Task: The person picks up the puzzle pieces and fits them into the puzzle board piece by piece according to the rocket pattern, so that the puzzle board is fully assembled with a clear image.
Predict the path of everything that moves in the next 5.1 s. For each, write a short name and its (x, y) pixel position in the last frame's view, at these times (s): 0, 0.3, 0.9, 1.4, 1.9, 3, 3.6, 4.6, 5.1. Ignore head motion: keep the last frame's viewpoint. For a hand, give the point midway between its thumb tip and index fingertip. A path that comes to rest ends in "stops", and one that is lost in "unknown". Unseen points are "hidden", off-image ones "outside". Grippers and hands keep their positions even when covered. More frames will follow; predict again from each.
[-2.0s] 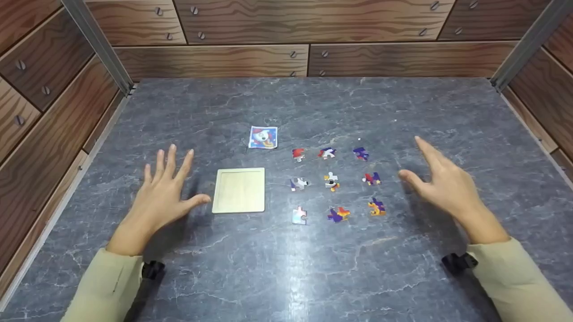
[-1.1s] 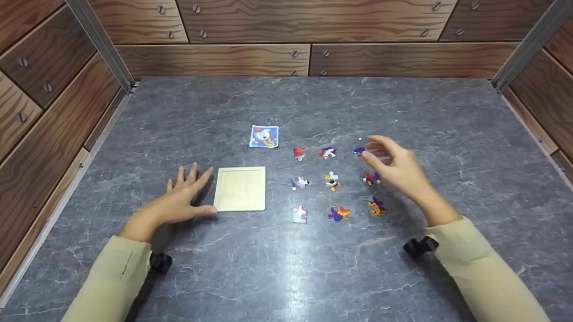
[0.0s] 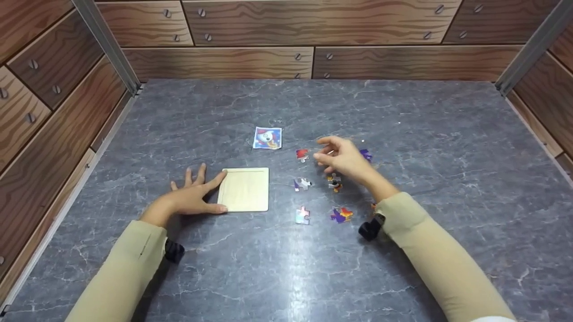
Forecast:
red corner puzzle piece: (302, 155) (302, 155) (302, 155) (301, 155) (301, 153) (273, 157) (243, 169) (235, 179) (231, 176)
right hand: (323, 154) (316, 153) (313, 160) (312, 164) (312, 162) (286, 166) (258, 177) (252, 185) (247, 180)

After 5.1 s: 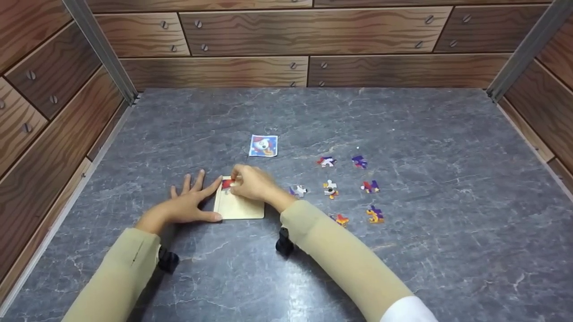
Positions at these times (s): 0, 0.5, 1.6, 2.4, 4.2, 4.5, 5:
right hand: (243, 188) (248, 185) (296, 173) (330, 165) (336, 170) stops

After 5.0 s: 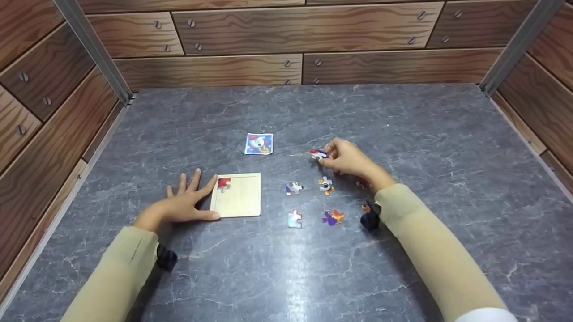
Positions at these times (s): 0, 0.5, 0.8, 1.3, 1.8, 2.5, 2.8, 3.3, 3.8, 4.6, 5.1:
red, white and purple puzzle piece: (319, 155) (307, 153) (296, 153) (273, 160) (251, 169) (237, 184) stops
right hand: (331, 163) (319, 162) (308, 162) (288, 168) (266, 177) (253, 189) (252, 188) (252, 187) (246, 187) (260, 181) (289, 172)

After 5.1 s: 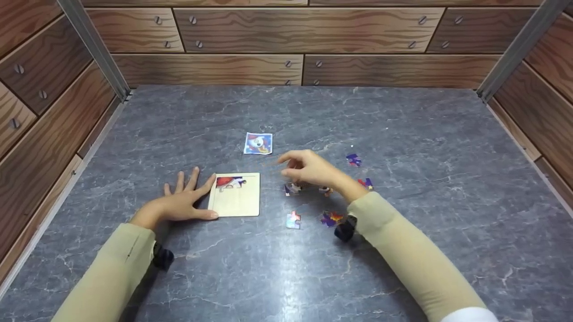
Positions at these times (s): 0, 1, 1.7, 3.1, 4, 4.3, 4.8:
purple corner puzzle piece: (354, 160) (354, 160) (354, 160) (353, 160) (353, 159) (349, 157) (333, 159)
right hand: (288, 172) (342, 162) (367, 159) (361, 166) (360, 166) (357, 164) (342, 168)

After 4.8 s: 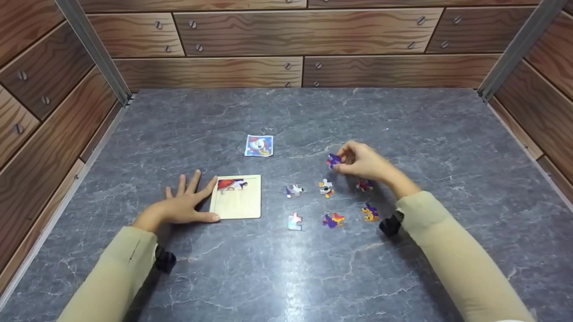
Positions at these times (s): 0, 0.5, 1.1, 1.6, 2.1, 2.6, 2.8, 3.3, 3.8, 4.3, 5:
purple corner puzzle piece: (334, 160) (313, 163) (279, 171) (259, 176) (253, 181) stops
right hand: (343, 169) (323, 170) (290, 177) (272, 181) (265, 185) (264, 188) (264, 188) (261, 189) (269, 184) (294, 180) (304, 190)

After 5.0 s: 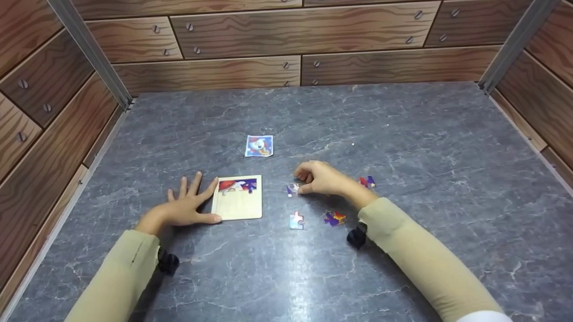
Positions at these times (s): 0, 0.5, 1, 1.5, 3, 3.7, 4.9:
white puzzle piece with purple edge: (295, 189) (295, 189) (295, 190) (295, 190) (289, 181) (272, 177) (233, 189)
right hand: (305, 189) (305, 193) (306, 195) (306, 196) (301, 186) (283, 184) (247, 195)

